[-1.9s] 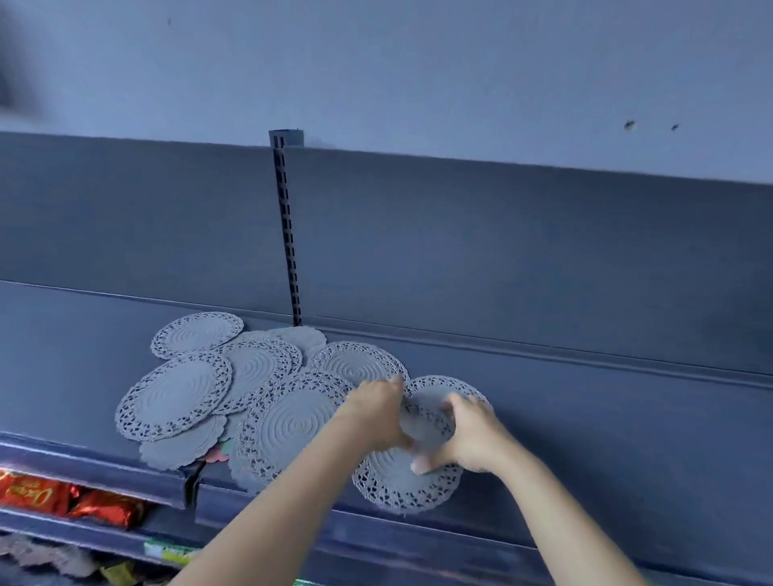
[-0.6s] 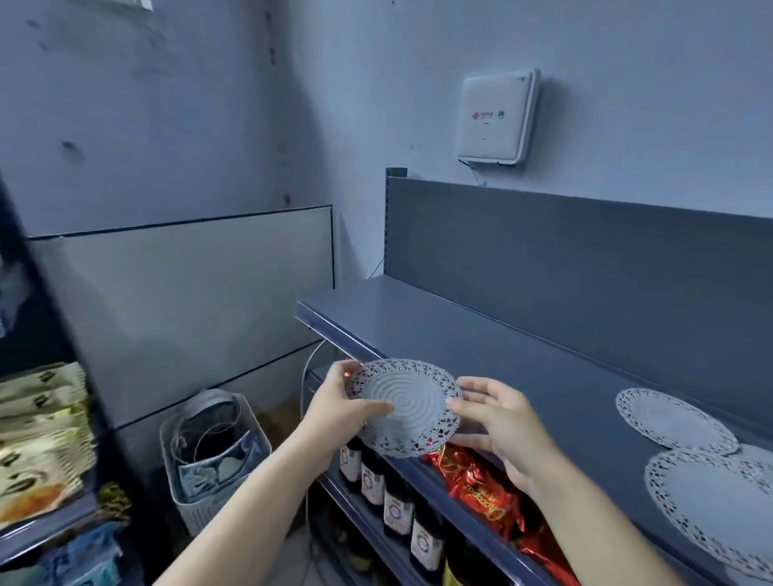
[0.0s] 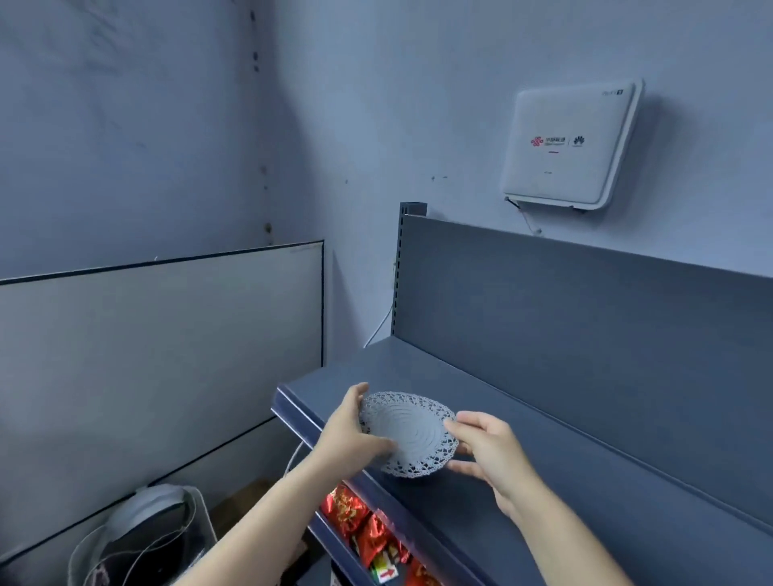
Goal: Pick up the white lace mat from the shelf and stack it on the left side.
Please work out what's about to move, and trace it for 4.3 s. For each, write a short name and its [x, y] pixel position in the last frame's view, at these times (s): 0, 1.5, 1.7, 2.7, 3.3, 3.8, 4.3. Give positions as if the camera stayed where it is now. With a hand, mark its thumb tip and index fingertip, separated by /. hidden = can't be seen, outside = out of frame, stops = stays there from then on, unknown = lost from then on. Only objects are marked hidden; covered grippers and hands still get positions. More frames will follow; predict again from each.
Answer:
white lace mat: [407, 433] hidden hidden hidden [376, 382] stops
white lace mat: hidden hidden hidden hidden hidden outside [446, 458]

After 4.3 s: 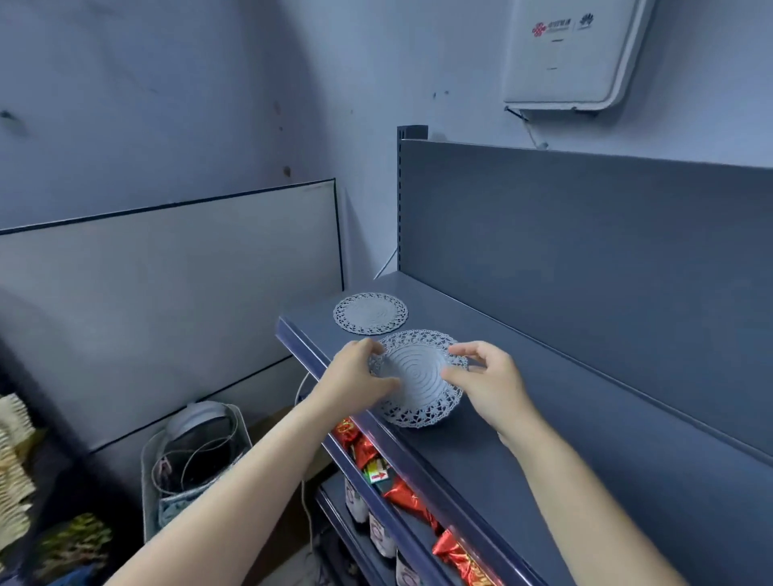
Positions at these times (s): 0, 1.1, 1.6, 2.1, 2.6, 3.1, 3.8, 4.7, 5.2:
white lace mat: [417, 377] [374, 308] [374, 308] [374, 308] [374, 308] [374, 308] [374, 308] hidden hidden
white lace mat: hidden hidden hidden hidden hidden hidden [379, 470] [371, 313] [371, 313]
left hand: [401, 377]/[385, 344] [523, 312]/[498, 300] unknown
right hand: [443, 369]/[445, 351] [547, 336]/[556, 315] unknown

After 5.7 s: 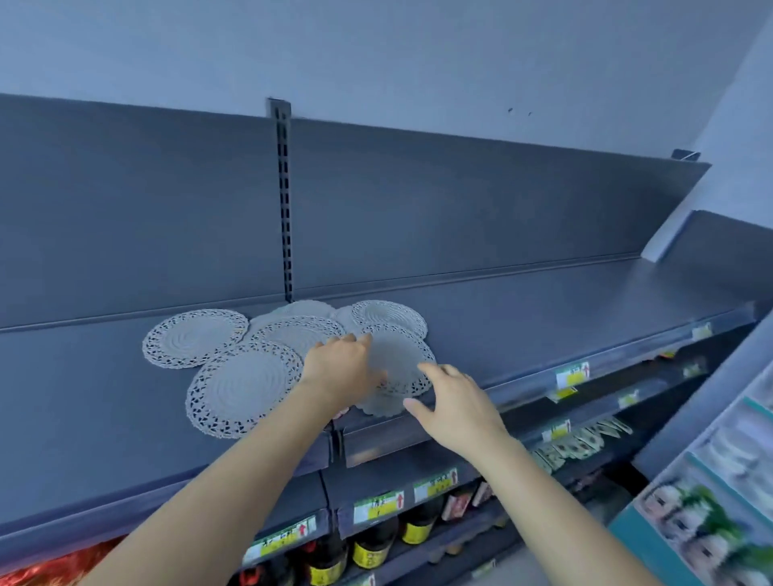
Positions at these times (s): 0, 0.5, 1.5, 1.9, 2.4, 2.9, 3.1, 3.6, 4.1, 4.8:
white lace mat: [394, 359] [400, 358] outside outside outside outside stops
left hand: [388, 372]/[365, 344] [392, 374]/[372, 323] outside unknown
right hand: [405, 394]/[418, 357] [408, 381]/[426, 330] outside outside outside outside outside [243, 455]/[267, 396] [404, 385]/[407, 350] [404, 320]/[410, 290]

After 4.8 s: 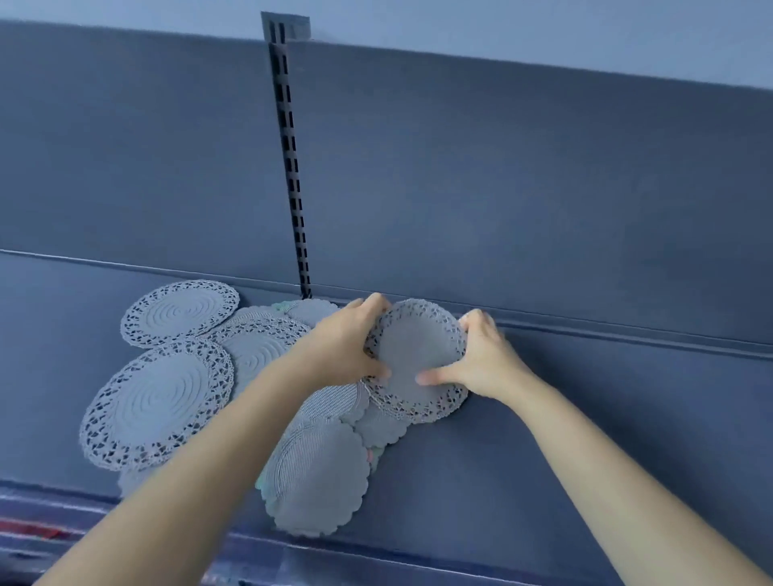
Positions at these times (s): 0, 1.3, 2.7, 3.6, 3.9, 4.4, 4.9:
white lace mat: [417, 360] outside outside stops
white lace mat: [157, 402] [157, 402] [157, 402] [157, 402] [183, 407] [41, 349] outside
left hand: [392, 373]/[389, 311] outside outside [189, 446]/[196, 353] [208, 438]/[202, 339] outside outside
right hand: [414, 378]/[454, 330] outside outside [177, 472]/[233, 403] [167, 461]/[245, 361] [63, 332]/[97, 305] outside

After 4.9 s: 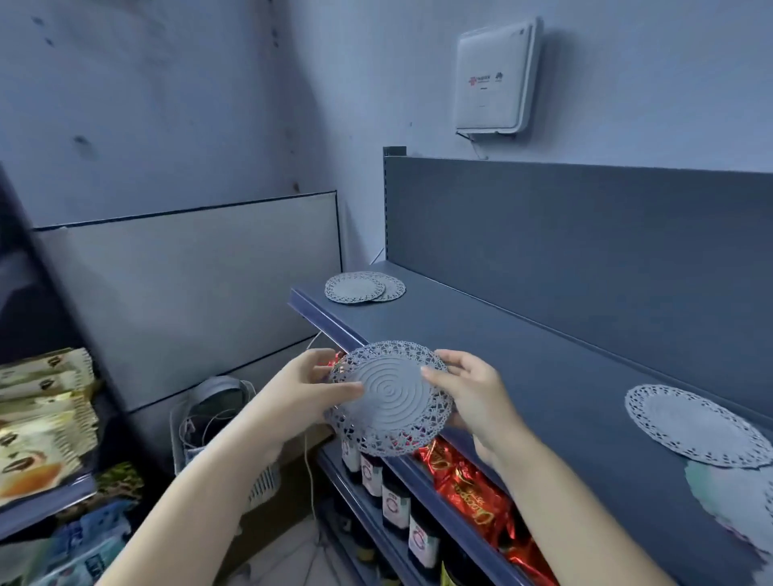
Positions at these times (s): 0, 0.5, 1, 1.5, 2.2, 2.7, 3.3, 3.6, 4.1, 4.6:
white lace mat: [389, 398] [331, 328] [375, 292] stops
white lace mat: outside outside outside outside outside outside outside outside [552, 548] [374, 382]
left hand: [366, 378]/[345, 347] [318, 316]/[307, 293] [367, 289]/[363, 283] [430, 279]/[430, 268] outside outside outside outside [565, 535]/[466, 465] [372, 365]/[335, 334]
right hand: [415, 367]/[426, 349] [355, 309]/[364, 299] [394, 282]/[400, 275] [437, 292]/[452, 281] outside outside outside outside [592, 502]/[587, 458] [398, 361]/[405, 348]

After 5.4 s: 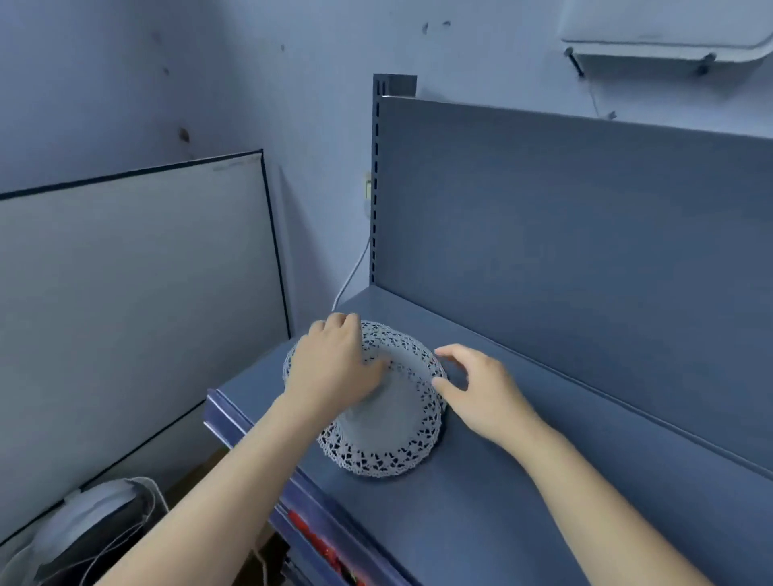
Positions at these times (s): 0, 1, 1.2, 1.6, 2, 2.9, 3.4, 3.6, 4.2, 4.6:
white lace mat: outside outside outside outside outside outside [431, 525] [386, 434] [387, 379] [387, 379]

